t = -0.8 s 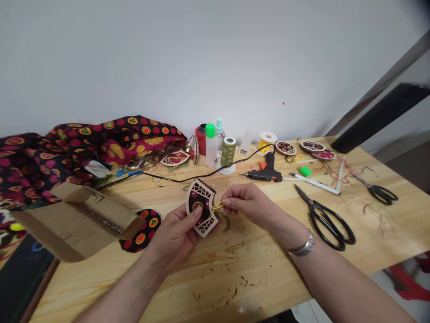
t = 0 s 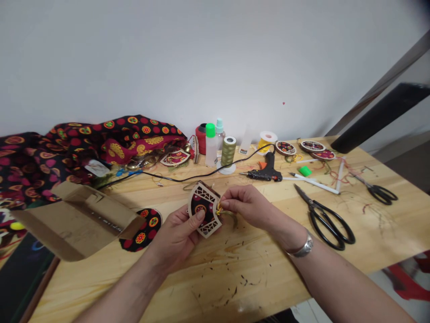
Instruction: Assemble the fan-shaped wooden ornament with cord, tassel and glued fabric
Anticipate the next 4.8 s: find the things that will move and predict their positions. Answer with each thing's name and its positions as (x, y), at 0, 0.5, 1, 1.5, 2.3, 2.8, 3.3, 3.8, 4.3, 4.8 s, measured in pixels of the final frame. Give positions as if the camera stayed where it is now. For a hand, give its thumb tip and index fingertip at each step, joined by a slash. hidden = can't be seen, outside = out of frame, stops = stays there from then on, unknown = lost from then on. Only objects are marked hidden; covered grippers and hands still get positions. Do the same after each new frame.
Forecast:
right hand: (221, 203)/(223, 210) (218, 210)/(221, 217) (218, 214)/(221, 221) (214, 213)/(220, 219) (217, 199)/(219, 209) (219, 206)/(219, 211) (221, 207)/(219, 212) (220, 210)/(214, 215) (221, 209)/(215, 213) (220, 211)/(216, 218)

